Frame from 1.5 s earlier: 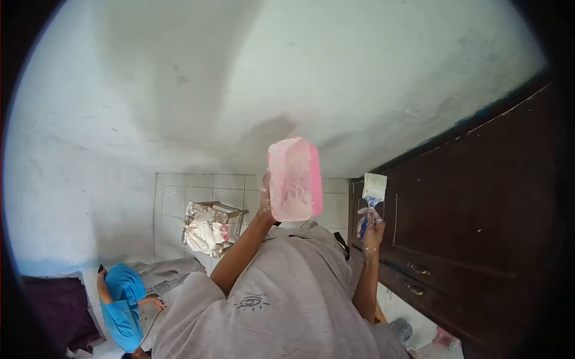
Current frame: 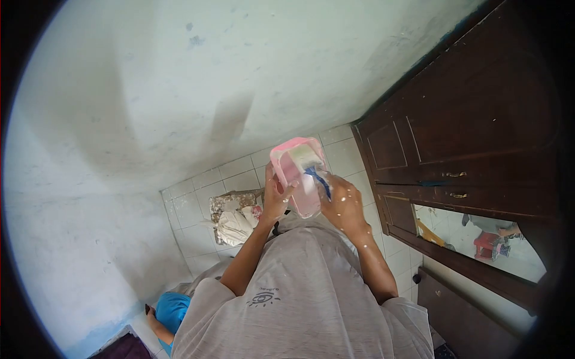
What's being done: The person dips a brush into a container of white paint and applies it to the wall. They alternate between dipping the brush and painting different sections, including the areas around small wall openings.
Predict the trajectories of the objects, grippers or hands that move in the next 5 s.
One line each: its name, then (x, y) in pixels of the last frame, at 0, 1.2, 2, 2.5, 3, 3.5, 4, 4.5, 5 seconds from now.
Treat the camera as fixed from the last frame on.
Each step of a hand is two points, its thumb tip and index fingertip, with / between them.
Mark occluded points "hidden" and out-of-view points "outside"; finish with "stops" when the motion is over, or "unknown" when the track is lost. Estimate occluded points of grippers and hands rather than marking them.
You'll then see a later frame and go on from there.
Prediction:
pink plastic paint container: (300, 175) (294, 178) (309, 153) (319, 140) (320, 133) (326, 126) (320, 127) (324, 127) (325, 125)
blue-handled paintbrush: (311, 171) (306, 193) (383, 144) (361, 112) (381, 79) (360, 103) (365, 86) (388, 67) (354, 110)
left hand: (298, 182)/(281, 158) (289, 181)/(277, 163) (293, 148)/(300, 146) (309, 137)/(304, 132) (311, 131)/(308, 128) (318, 122)/(312, 119) (310, 128)/(307, 123) (314, 126)/(313, 121) (318, 121)/(312, 119)
right hand: (322, 191)/(321, 175) (319, 202)/(320, 193) (388, 152)/(383, 155) (363, 118)/(361, 124) (385, 86)/(381, 93) (359, 108)/(361, 113) (368, 93)/(367, 94) (392, 72)/(388, 83) (354, 110)/(356, 113)

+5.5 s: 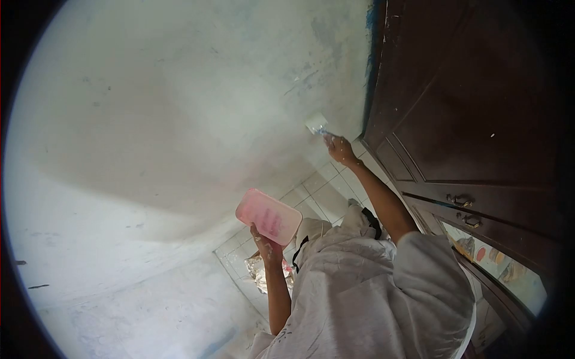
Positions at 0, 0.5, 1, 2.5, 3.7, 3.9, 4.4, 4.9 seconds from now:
pink plastic paint container: (269, 216) (275, 220) (275, 229) (275, 247) (278, 248) (279, 249) (277, 244) (264, 244)
blue-handled paintbrush: (322, 131) (315, 136) (336, 156) (339, 158) (326, 146) (336, 148) (311, 133) (331, 155)
left hand: (251, 224)/(259, 209) (257, 224)/(266, 211) (260, 231)/(269, 223) (262, 249)/(268, 242) (265, 251)/(270, 244) (266, 251)/(272, 244) (263, 248)/(271, 238) (249, 250)/(257, 235)
right hand: (325, 138)/(325, 141) (318, 146)/(324, 148) (332, 157)/(336, 160) (339, 156)/(344, 162) (332, 153)/(334, 154) (338, 151)/(341, 155) (315, 142)/(323, 153) (326, 159)/(333, 157)

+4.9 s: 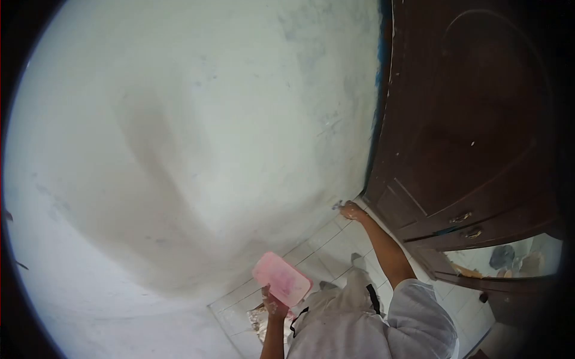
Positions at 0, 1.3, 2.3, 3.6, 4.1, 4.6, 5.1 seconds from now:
pink plastic paint container: (282, 279) (281, 282) (283, 276) (284, 254) (303, 253) (314, 251) (311, 252)
blue-handled paintbrush: (339, 206) outside (310, 150) (311, 162) (315, 174) (336, 214) (332, 227)
left hand: (267, 284)/(274, 272) (265, 287)/(273, 276) (266, 279)/(274, 267) (270, 261)/(276, 249) (289, 261)/(292, 246) (300, 262)/(300, 248) (290, 267)/(304, 249)
right hand: (335, 209)/(341, 207) (262, 5)/(296, 41) (315, 158)/(332, 170) (319, 175)/(321, 185) (325, 185)/(332, 198) (342, 218)/(347, 232) (339, 236)/(341, 243)

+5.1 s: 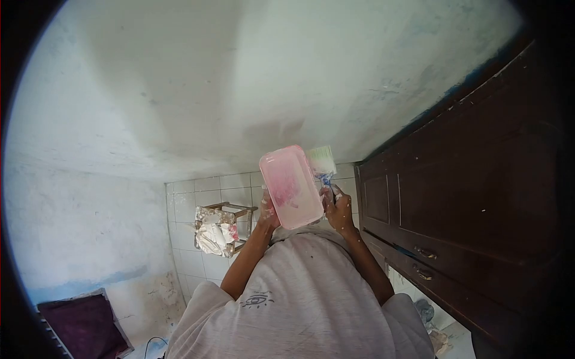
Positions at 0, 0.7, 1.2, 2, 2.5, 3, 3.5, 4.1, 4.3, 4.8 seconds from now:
pink plastic paint container: (291, 187) (245, 199) (220, 195) (213, 210) (214, 211) (206, 214) (202, 218) (207, 224) (203, 219) (201, 221)
blue-handled paintbrush: (325, 177) (243, 195) (215, 202) (206, 233) (210, 233) (199, 233) (197, 229) (195, 218) (201, 228) (201, 236)
left hand: (264, 189)/(287, 179) (217, 184)/(242, 174) (197, 187)/(225, 176) (189, 201)/(213, 193) (190, 201)/(214, 193) (182, 203)/(205, 193) (178, 206)/(202, 195) (183, 207)/(206, 198) (181, 207)/(201, 196) (178, 207)/(199, 196)
right hand: (326, 189)/(323, 197) (255, 213)/(258, 202) (223, 221)/(224, 210) (215, 243)/(216, 233) (219, 246)/(219, 236) (208, 246)/(210, 240) (205, 243)/(208, 233) (202, 237)/(205, 225) (209, 241)/(211, 230) (208, 244)/(213, 238)

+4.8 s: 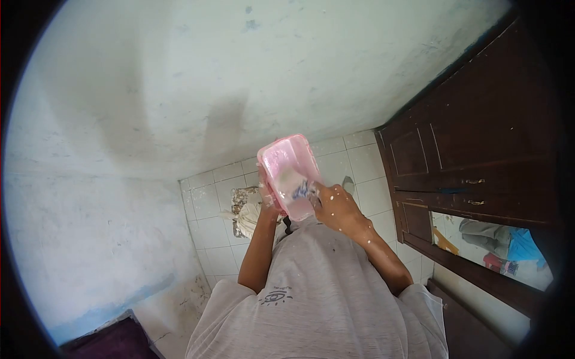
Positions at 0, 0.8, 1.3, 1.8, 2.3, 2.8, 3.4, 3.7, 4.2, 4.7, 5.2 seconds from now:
blue-handled paintbrush: (301, 189) (296, 173) (300, 170) (306, 165) (302, 166) (299, 165) (299, 190) (302, 160) (297, 160) (299, 166) (294, 184)
left hand: (259, 165)/(281, 149) (257, 171)/(288, 157) (264, 173)/(293, 159) (262, 171)/(289, 157) (265, 174)/(286, 159) (259, 172)/(283, 156) (256, 166)/(283, 152) (261, 165)/(285, 151) (259, 162)/(283, 148) stops
right hand: (315, 196)/(316, 189) (313, 193)/(314, 183) (313, 186)/(314, 175) (320, 186)/(321, 176) (315, 185)/(318, 180) (315, 187)/(317, 181) (317, 201)/(314, 184) (319, 181)/(316, 166) (317, 179)/(312, 163) (318, 180)/(312, 166) (310, 194)/(304, 180)

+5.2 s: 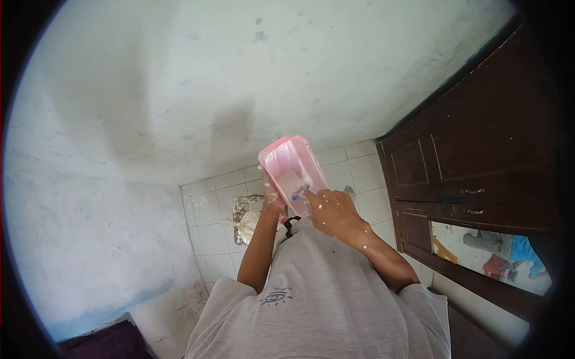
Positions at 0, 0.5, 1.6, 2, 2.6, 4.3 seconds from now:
pink plastic paint container: (292, 174) (293, 177) (292, 187) (292, 185) (300, 180) hidden
blue-handled paintbrush: (299, 192) (306, 199) (297, 176) (300, 188) (306, 175) (394, 138)
right hand: (315, 203)/(309, 189) (322, 207)/(316, 194) (315, 202)/(309, 185) (323, 207)/(313, 191) (323, 193)/(316, 182) (399, 154)/(395, 146)

